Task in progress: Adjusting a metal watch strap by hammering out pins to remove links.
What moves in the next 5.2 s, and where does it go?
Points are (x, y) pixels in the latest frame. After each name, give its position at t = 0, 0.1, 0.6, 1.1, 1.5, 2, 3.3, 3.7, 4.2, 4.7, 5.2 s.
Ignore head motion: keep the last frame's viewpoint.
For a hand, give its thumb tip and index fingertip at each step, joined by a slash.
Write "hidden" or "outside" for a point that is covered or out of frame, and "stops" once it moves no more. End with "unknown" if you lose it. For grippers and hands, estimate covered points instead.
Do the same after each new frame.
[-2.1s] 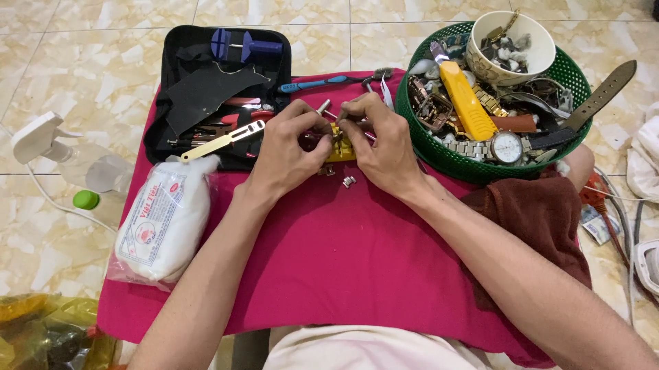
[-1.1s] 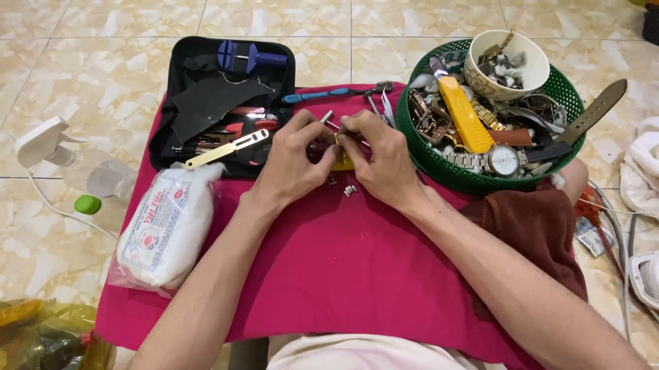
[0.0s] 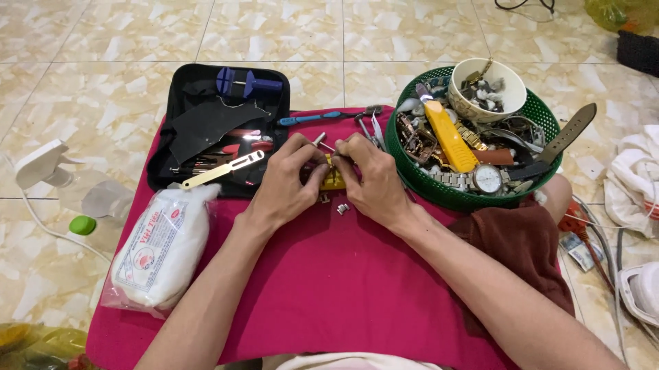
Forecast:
small watchmaker's hammer: (333, 149) (333, 149) (333, 149) (333, 149) (333, 149) (333, 149) (351, 148) (357, 157) (369, 155) stops
left hand: (324, 166)/(325, 164) (325, 165)/(325, 164) (324, 164)/(324, 164) (323, 166)/(324, 166) (326, 171)/(333, 158) stops
right hand: (331, 156)/(336, 154) (332, 156)/(337, 156) (334, 155)/(338, 154) (335, 154)/(338, 150) (334, 151)/(335, 149) (339, 150)/(331, 137) (360, 158)/(356, 158) (370, 162)/(368, 163) (388, 160)/(383, 158) stops

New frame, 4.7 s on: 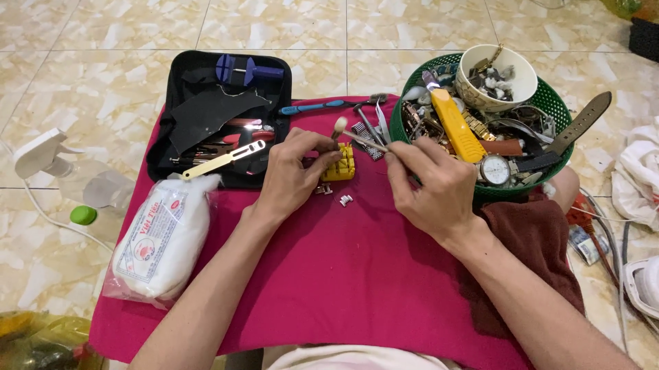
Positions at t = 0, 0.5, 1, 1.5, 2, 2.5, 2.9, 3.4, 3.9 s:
small watchmaker's hammer: (373, 145) (373, 143) (384, 138) (373, 144) (360, 142) (364, 151) (362, 154) (343, 132) (343, 132)
watch with metal link strap: (317, 155) (317, 155) (318, 154) (317, 154) (314, 146) (315, 148) (309, 130) (310, 139) (327, 144)
left hand: (338, 151)/(338, 147) (340, 151)/(339, 147) (341, 152)/(340, 148) (340, 152)/(339, 147) (331, 146)/(335, 140) (331, 149)/(333, 141) (322, 132)/(324, 126) (309, 134)/(312, 136) (337, 149)/(336, 138)
right hand: (391, 147)/(390, 151) (395, 146)/(389, 148) (403, 143)/(394, 143) (394, 148)/(389, 147) (385, 168)/(366, 149) (384, 166)/(367, 147) (377, 170)/(372, 171) (339, 154)/(334, 151) (345, 139)/(339, 133)

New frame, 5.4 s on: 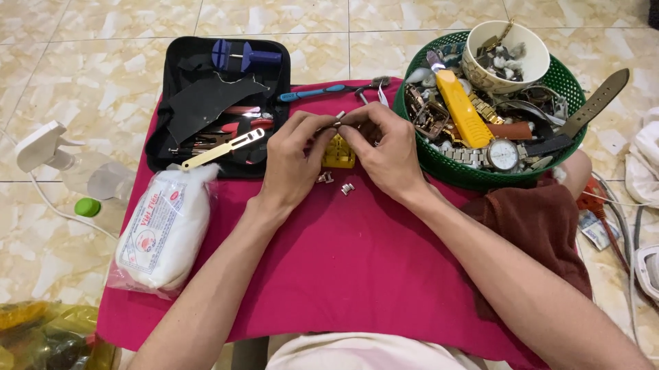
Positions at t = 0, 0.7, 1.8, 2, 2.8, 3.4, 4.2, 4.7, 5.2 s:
small watchmaker's hammer: (341, 116) (359, 136) (361, 133) (361, 130) (361, 133) (362, 133) (366, 131) (363, 131) (361, 133)
watch with metal link strap: (327, 129) (317, 135) (314, 128) (314, 131) stops
left hand: (335, 130)/(339, 121) (330, 133)/(332, 126) (321, 126)/(327, 122) (326, 132)/(330, 126) (332, 139)/(331, 130) (332, 139)/(331, 130) (323, 139)/(328, 128) stops
right hand: (344, 130)/(340, 123) (377, 142)/(376, 135) (375, 138)/(364, 130) (377, 137)/(366, 130) (374, 136)/(372, 136) stops

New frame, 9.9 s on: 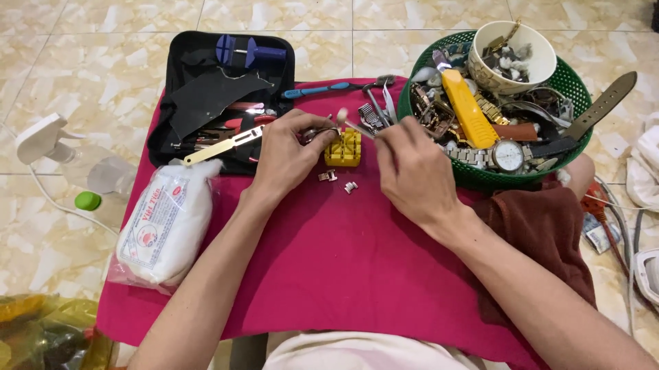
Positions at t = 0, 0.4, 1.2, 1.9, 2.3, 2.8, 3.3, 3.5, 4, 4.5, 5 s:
small watchmaker's hammer: (370, 135) (373, 131) (375, 131) (368, 139) (368, 136) (371, 133) (374, 125) (370, 127) (370, 138) (353, 117) (353, 117)
watch with metal link strap: (317, 133) (316, 134) (316, 134) (315, 134) (315, 134) (315, 135) (315, 134) (312, 124) (318, 120) (320, 124) (327, 120)
left hand: (329, 136)/(333, 125) (329, 138)/(333, 125) (330, 137)/(333, 125) (328, 138)/(332, 126) (328, 137)/(333, 126) (329, 138)/(332, 126) (330, 138)/(333, 126) (323, 126)/(324, 117) (314, 115)/(323, 98) (308, 109)/(303, 87) (303, 115)/(305, 94)
right hand: (382, 139)/(378, 142) (381, 137)/(378, 141) (386, 135)/(381, 140) (378, 141)/(374, 145) (381, 141)/(376, 145) (383, 138)/(378, 143) (386, 133)/(382, 136) (385, 139)/(374, 130) (368, 137)/(362, 128) (322, 156)/(333, 145) (362, 127)/(357, 107)

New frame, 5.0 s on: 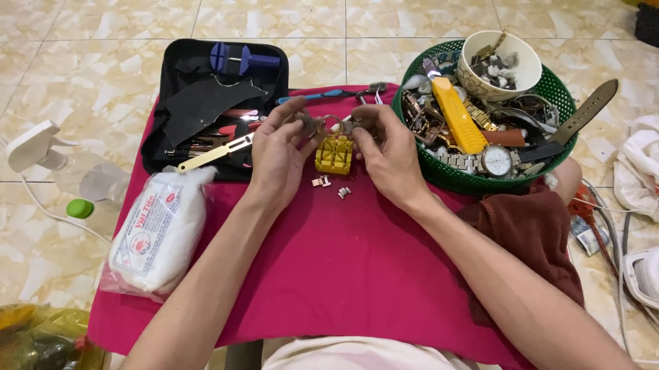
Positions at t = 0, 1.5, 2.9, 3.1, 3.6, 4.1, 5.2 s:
watch with metal link strap: (323, 125) (319, 119) (325, 141) stops
small silver strap link: (344, 192) hidden hidden hidden (341, 132) (337, 136) (334, 135)
left hand: (300, 121)/(302, 100) (316, 121)/(327, 114) (338, 142)/(339, 135) (338, 140)/(337, 133) (335, 136)/(335, 133) (334, 139)/(335, 133) (331, 144)/(335, 136)
right hand: (358, 132)/(352, 113) (346, 177)/(340, 170) (349, 136)/(338, 133) (347, 136)/(336, 135) (347, 136)/(338, 124) (345, 137)/(341, 130) (342, 135)/(334, 130)

